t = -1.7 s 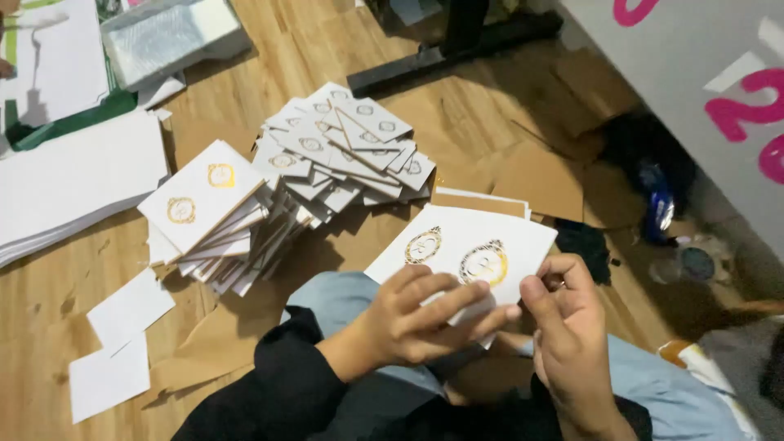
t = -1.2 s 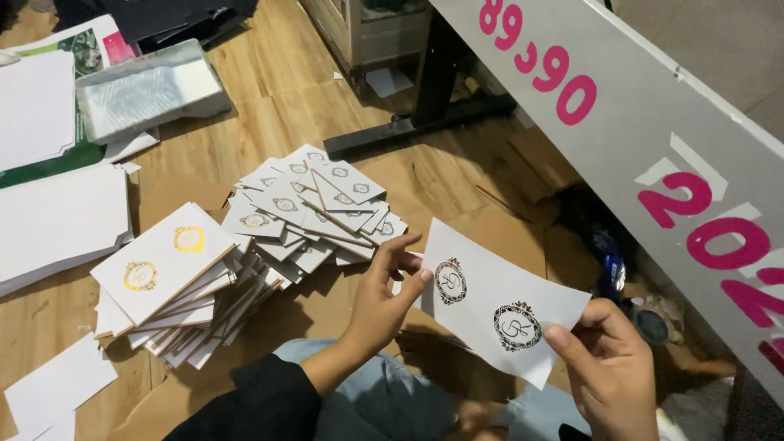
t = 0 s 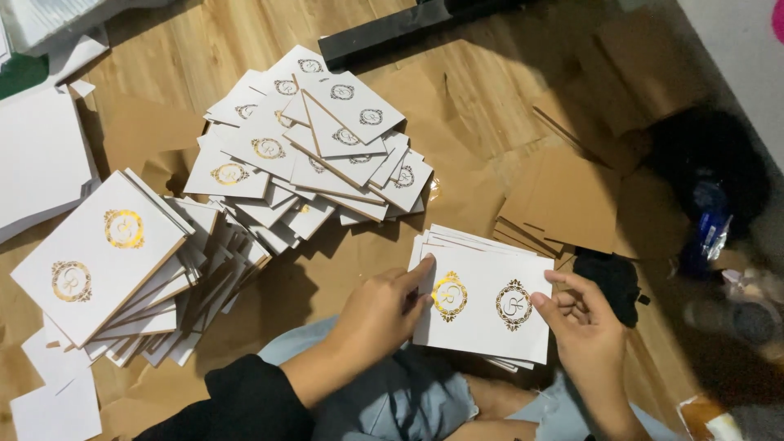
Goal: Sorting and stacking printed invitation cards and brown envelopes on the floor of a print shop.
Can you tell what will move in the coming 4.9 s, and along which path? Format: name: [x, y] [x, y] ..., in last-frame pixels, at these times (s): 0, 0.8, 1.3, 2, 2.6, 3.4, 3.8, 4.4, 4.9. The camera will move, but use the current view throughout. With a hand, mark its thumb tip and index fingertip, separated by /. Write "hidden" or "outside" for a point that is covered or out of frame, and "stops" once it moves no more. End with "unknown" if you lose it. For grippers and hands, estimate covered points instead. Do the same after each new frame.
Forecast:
left hand: [423, 301]/[428, 258] [424, 300]/[430, 258] [421, 275]/[386, 233] [459, 309]/[439, 241] unknown
right hand: [537, 297]/[548, 277] [530, 298]/[533, 286] [585, 310]/[589, 268] [578, 350]/[584, 277] outside [697, 412]/[688, 385] [618, 281]/[636, 276] [588, 247]/[625, 253] [623, 236]/[631, 236]

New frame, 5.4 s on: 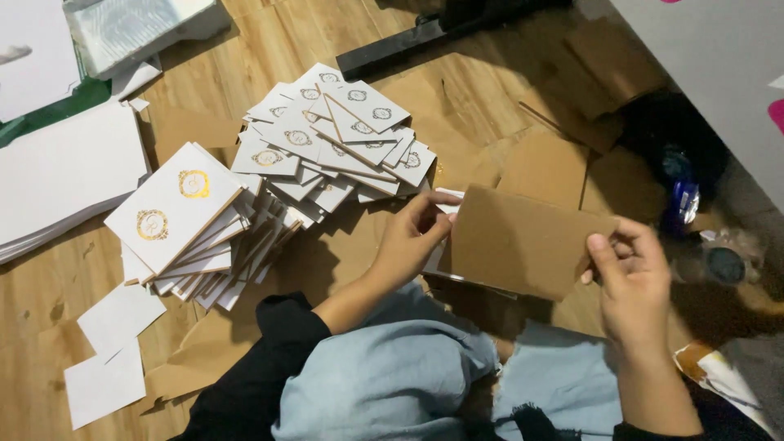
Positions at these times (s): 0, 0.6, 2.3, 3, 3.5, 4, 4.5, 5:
white card with gold monograms: [121, 318] [121, 318] [121, 318] [103, 315] [100, 314] [232, 283] [541, 209] [537, 208]
brown cardboard piece: [521, 243] [479, 250] [448, 242] stops
left hand: [452, 215]/[460, 207] [430, 231]/[426, 212] outside [149, 316]/[145, 294] [143, 309]/[132, 292] [14, 239]/outside [448, 190]/[434, 132] [426, 215]/[445, 170]
right hand: [595, 238]/[604, 224] [525, 249]/[543, 233] [623, 296]/[628, 286] [617, 311]/[628, 311] [617, 311]/[632, 313] [565, 261]/[565, 245] [544, 276]/[543, 245] [605, 271]/[619, 235]

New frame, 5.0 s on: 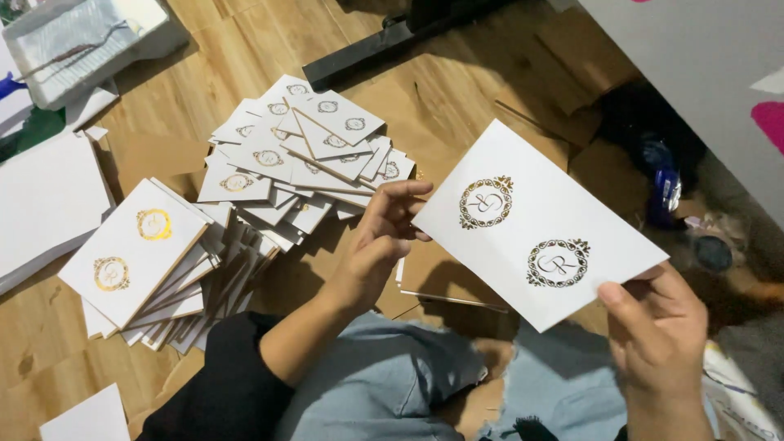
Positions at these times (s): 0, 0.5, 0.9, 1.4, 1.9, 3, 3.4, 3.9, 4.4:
white card with gold monograms: [529, 229] [514, 266] [491, 268] [467, 259] stops
left hand: [412, 245]/[429, 194] [438, 240]/[428, 223] [426, 244]/[410, 225] [410, 240]/[415, 226] [411, 238]/[416, 223] [411, 240]/[413, 221] [413, 238]/[389, 213] [445, 254]/[433, 200] [424, 228]/[402, 172]
right hand: [604, 286]/[616, 245] [586, 273]/[570, 244] [556, 263]/[553, 262] [523, 247]/[528, 262] [519, 246]/[524, 256] [516, 248]/[529, 262] [531, 245]/[545, 238] [545, 202]/[558, 190] [541, 200]/[572, 204]

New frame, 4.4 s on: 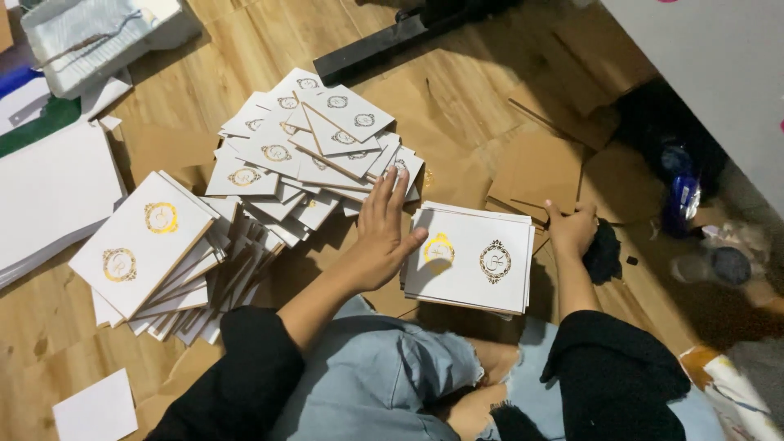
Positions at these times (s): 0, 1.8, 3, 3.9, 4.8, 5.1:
white card with gold monograms: [96, 409] [96, 409] hidden [564, 262] [485, 261] [479, 256]
left hand: [424, 228]/[405, 171] [116, 405]/outside unknown
right hand: [548, 200]/[581, 205] [598, 260]/[606, 241] [607, 284]/[607, 263] [642, 287]/[644, 257] [543, 268]/[545, 254] [534, 242]/[555, 227]

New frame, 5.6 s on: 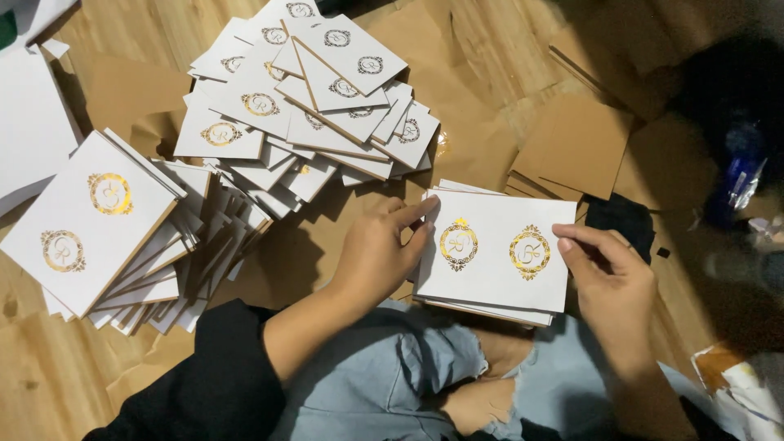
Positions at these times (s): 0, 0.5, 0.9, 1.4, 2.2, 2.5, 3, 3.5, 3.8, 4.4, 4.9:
black cloth: [620, 223] [620, 223] [620, 223] [620, 223] [620, 223] [620, 223] [620, 223] [620, 223] [597, 222] [479, 247] [492, 231]
left hand: [425, 226]/[432, 200] [422, 226]/[429, 205] [423, 223]/[427, 203] [427, 231]/[424, 198] [456, 227]/[434, 178] [434, 205]/[441, 179] [496, 266]/[494, 202] [466, 251]/[492, 199] [452, 240]/[468, 196] [452, 231]/[465, 187] [450, 232]/[459, 184]
right hand: [565, 242]/[559, 229] [561, 241]/[555, 229] [560, 238]/[554, 226] [536, 248]/[551, 232] [554, 250]/[573, 207] [605, 235]/[578, 208] [588, 276]/[608, 226] [610, 225]/[641, 196] [603, 236]/[614, 216] [486, 264]/[480, 251] [499, 243]/[493, 231]

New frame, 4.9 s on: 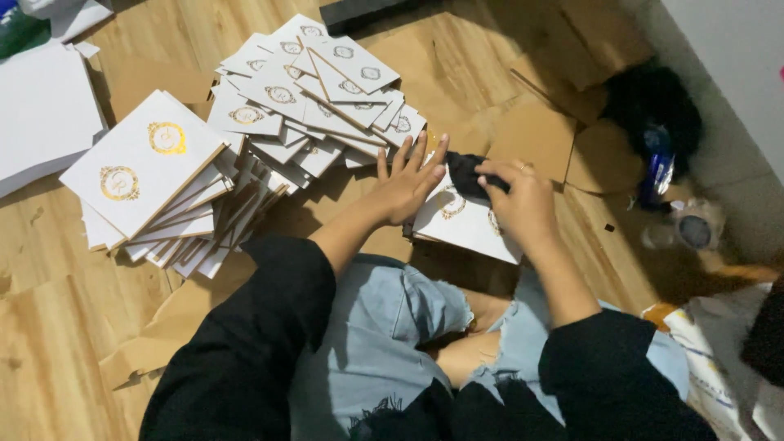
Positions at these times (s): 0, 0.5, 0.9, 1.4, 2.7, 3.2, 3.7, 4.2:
black cloth: [472, 176] [434, 245] [492, 240] [606, 218] [620, 208] stops
brown cardboard piece: [537, 141] [537, 141] [537, 141] [537, 141] [537, 141] [543, 139] [582, 126] [484, 208]
left hand: [440, 168]/[445, 140] [432, 156]/[440, 139] [443, 166]/[443, 131] [461, 258]/[485, 173] [472, 185]/[436, 137] [491, 207]/[474, 147] [433, 154]/[405, 104] [450, 194]/[448, 191]
right hand: [477, 185]/[472, 174] [444, 253]/[435, 240] [502, 255]/[501, 235] [597, 206]/[613, 198] [577, 160]/[580, 163] [561, 168]/[567, 172] [659, 125]/[667, 124] [527, 214]/[548, 223]

